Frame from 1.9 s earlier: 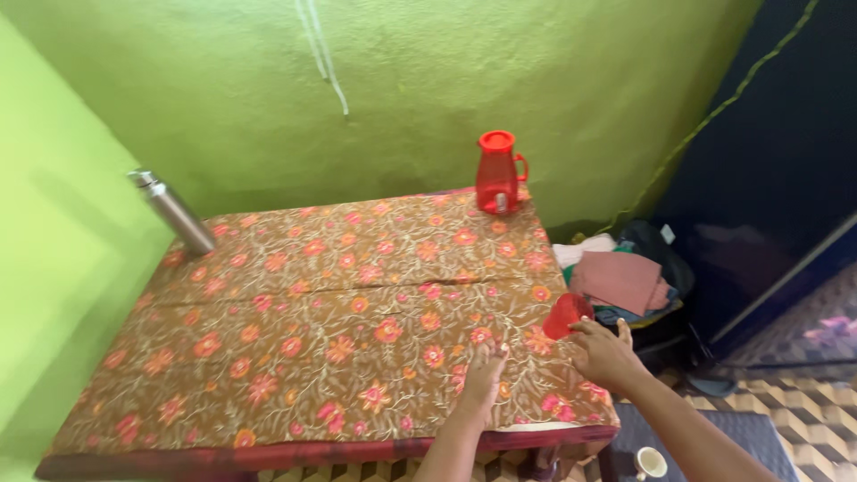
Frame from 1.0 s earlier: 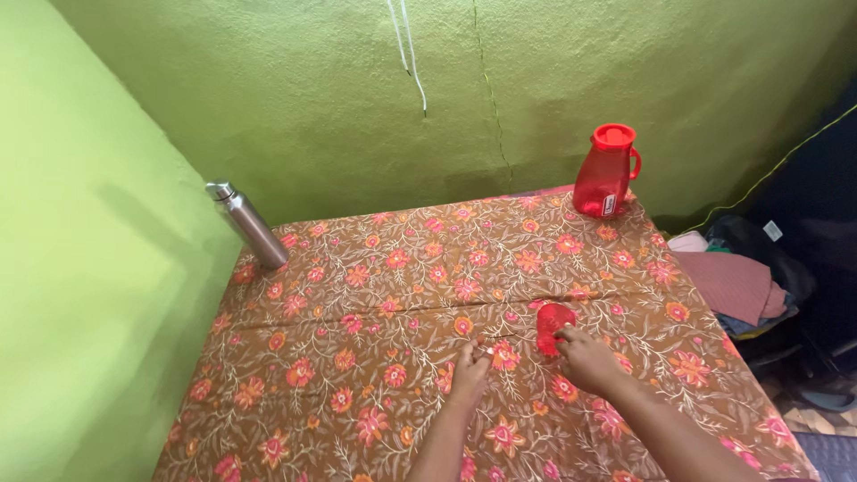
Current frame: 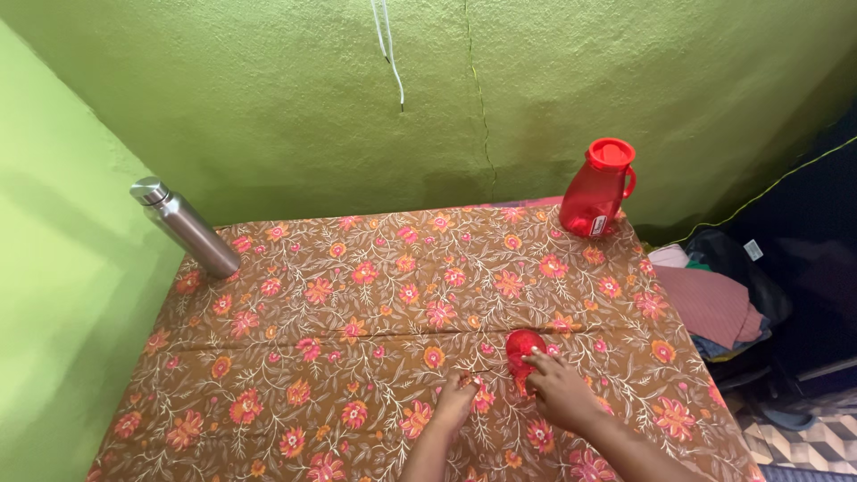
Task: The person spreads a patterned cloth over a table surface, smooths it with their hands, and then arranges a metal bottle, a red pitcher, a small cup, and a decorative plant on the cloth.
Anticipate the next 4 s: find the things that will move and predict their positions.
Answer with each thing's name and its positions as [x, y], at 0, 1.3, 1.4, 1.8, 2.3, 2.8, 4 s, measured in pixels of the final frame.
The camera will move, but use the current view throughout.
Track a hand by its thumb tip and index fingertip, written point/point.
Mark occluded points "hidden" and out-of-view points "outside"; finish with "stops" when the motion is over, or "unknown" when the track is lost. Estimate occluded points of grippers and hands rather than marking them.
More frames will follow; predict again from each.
small red plastic cup: [524, 355] [522, 280] [520, 278] [519, 283] [523, 284] [462, 266] [374, 296]
red lidded pitcher: [596, 190] [596, 190] [596, 190] [596, 190] [595, 189] [521, 194] [427, 260]
left hand: [476, 383]/[470, 375] [484, 333]/[477, 313] [487, 326]/[477, 305] [522, 309]/[498, 274] [526, 311]/[514, 281] [468, 283]/[462, 277] [456, 314]/[433, 273]
right hand: [539, 393]/[531, 387] [523, 302]/[517, 289] [523, 297]/[522, 279] [583, 186]/[605, 154] [592, 183]/[606, 160] [526, 190]/[531, 177] [481, 298]/[496, 262]

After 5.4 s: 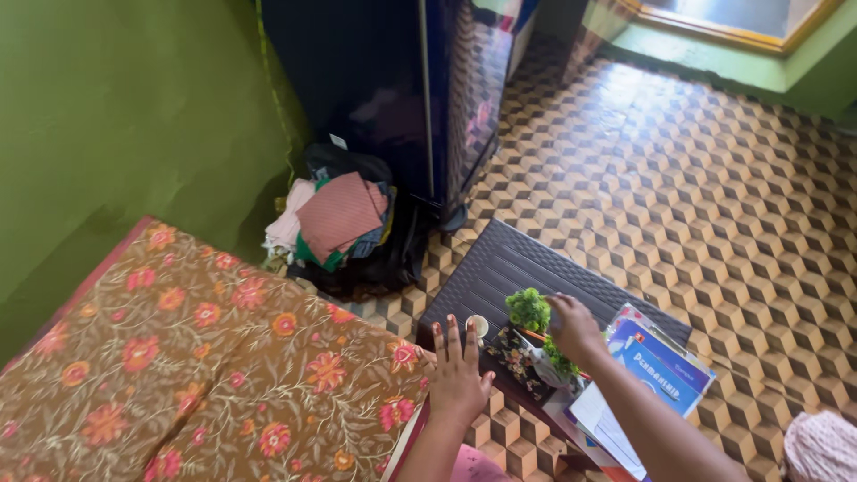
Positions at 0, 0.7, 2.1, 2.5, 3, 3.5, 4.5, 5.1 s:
artificial plant with round tufts in white pot: [529, 313] [540, 318] [489, 280] [378, 339] [290, 382] [195, 404] [183, 400] [105, 402]
left hand: [493, 376]/[468, 321] [514, 370]/[499, 320] [491, 353]/[452, 299] [412, 350]/[352, 316] [338, 383]/[291, 368] [240, 403]/[212, 381] [174, 422]/[192, 393] [77, 438]/outside
right hand: [551, 328]/[545, 295] [547, 358]/[539, 329] [512, 279]/[495, 266] [375, 325]/[357, 290] [276, 409]/[247, 340] [179, 452]/[139, 391] [157, 281]/[128, 323] [141, 406]/[156, 355]

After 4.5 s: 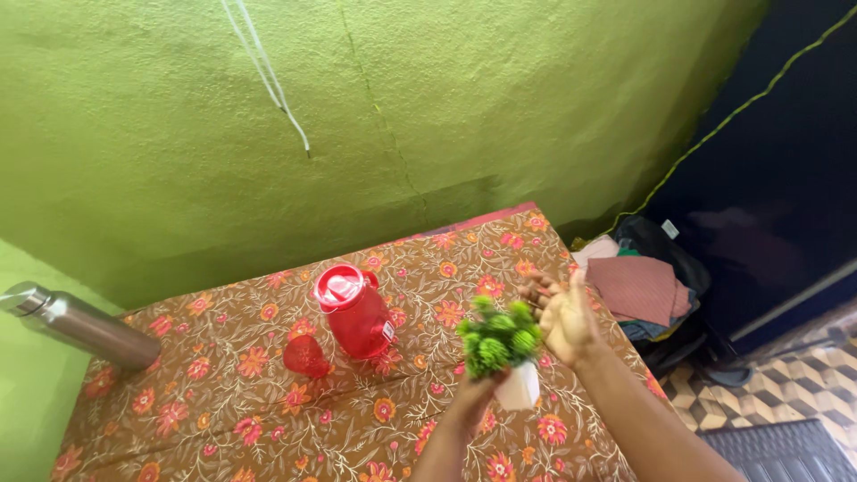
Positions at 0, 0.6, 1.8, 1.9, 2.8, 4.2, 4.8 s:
artificial plant with round tufts in white pot: [503, 351] [492, 322] [509, 317] [505, 320] [509, 308] [481, 334] [543, 293]
left hand: [507, 365]/[505, 350] [499, 338]/[444, 309] [478, 331]/[477, 298] [474, 318]/[474, 301] [457, 312]/[437, 302] [475, 335]/[452, 302] [503, 359]/[475, 322]
right hand: [577, 271]/[528, 280] [514, 342]/[515, 309] [527, 341]/[524, 307] [521, 344]/[526, 304] [508, 346]/[535, 296] [499, 372]/[506, 300] [543, 328]/[554, 297]

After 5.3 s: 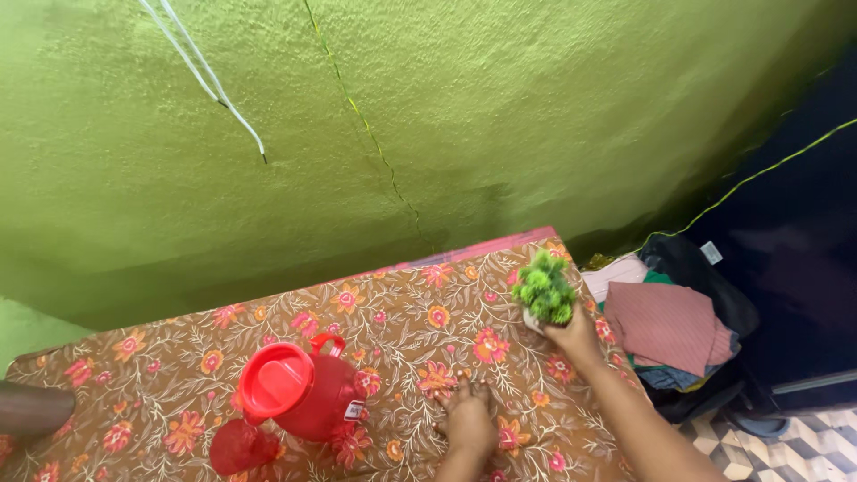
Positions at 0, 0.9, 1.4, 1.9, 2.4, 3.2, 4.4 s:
artificial plant with round tufts in white pot: [544, 292] [549, 255] [545, 263] stops
left hand: [488, 424]/[488, 385] [483, 432]/[489, 387] [483, 432]/[489, 386] [508, 454]/[491, 388] outside/[449, 445] outside outside
right hand: [538, 323]/[559, 296] [528, 289]/[577, 260] [528, 349]/[587, 302] [564, 456]/[602, 395] outside/[609, 436] outside outside

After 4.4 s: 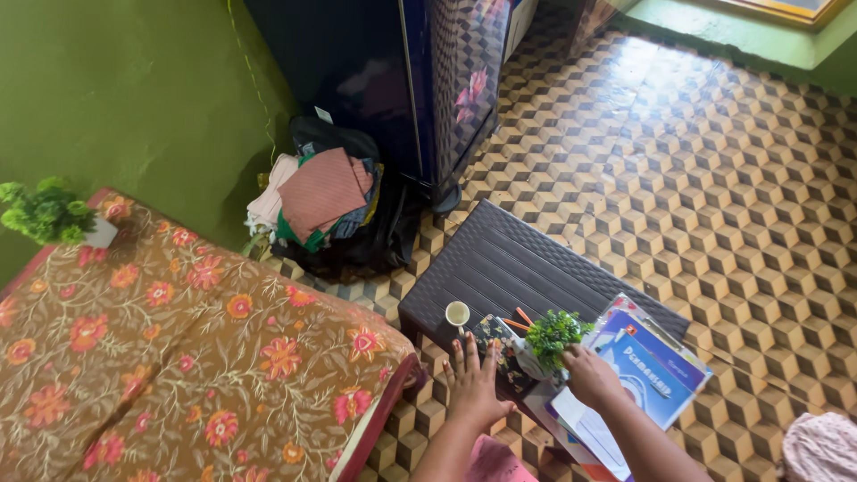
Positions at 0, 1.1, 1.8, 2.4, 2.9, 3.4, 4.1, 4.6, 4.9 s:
artificial leafy plant in white pot: [552, 343] [570, 328] [463, 378] outside outside outside outside outside outside
left hand: [514, 408]/[489, 338] [506, 384]/[489, 345] [491, 406]/[413, 331] outside/[223, 479] outside outside outside outside outside
right hand: [570, 378]/[559, 356] [585, 337]/[590, 345] [481, 356]/[489, 349] outside outside outside outside outside outside

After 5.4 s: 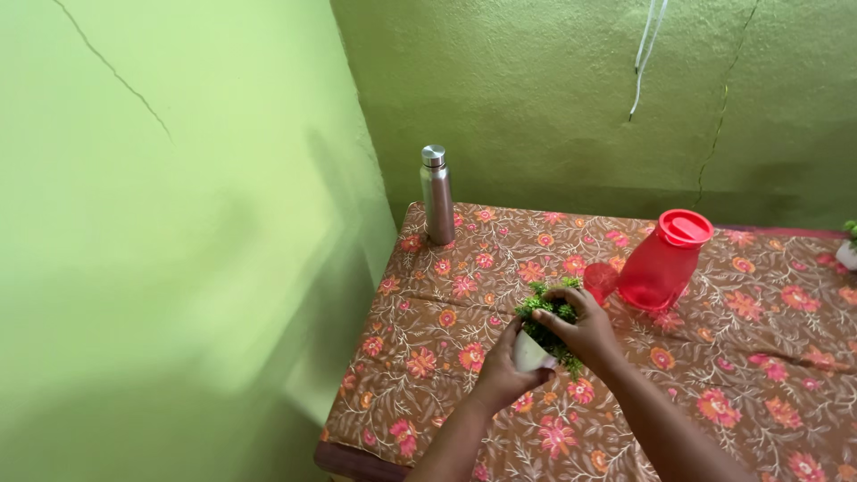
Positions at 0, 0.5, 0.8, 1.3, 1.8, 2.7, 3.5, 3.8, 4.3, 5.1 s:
artificial leafy plant in white pot: [545, 329] [535, 323] [538, 321] [515, 323] [467, 278] [410, 259] [435, 243] [438, 229] [435, 217] [432, 219]
stainless steel bottle: [438, 195] [438, 195] [438, 195] [438, 195] [438, 195] [436, 194] [491, 226] stops
left hand: [554, 372]/[520, 313] [535, 361]/[505, 301] [542, 360]/[497, 300] [543, 359]/[473, 292] [484, 296]/[454, 264] [424, 268]/[385, 253] [441, 254]/[412, 239] [445, 244]/[414, 231] [444, 233]/[419, 226] [451, 239]/[401, 220]
right hand: [535, 315]/[544, 296] [553, 281]/[569, 252] [544, 285]/[540, 275] [516, 271]/[504, 274] [471, 254]/[468, 243] [425, 197]/[438, 158] [488, 222]/[505, 192] [486, 227]/[508, 202] [480, 224]/[502, 199] [480, 224]/[502, 198]

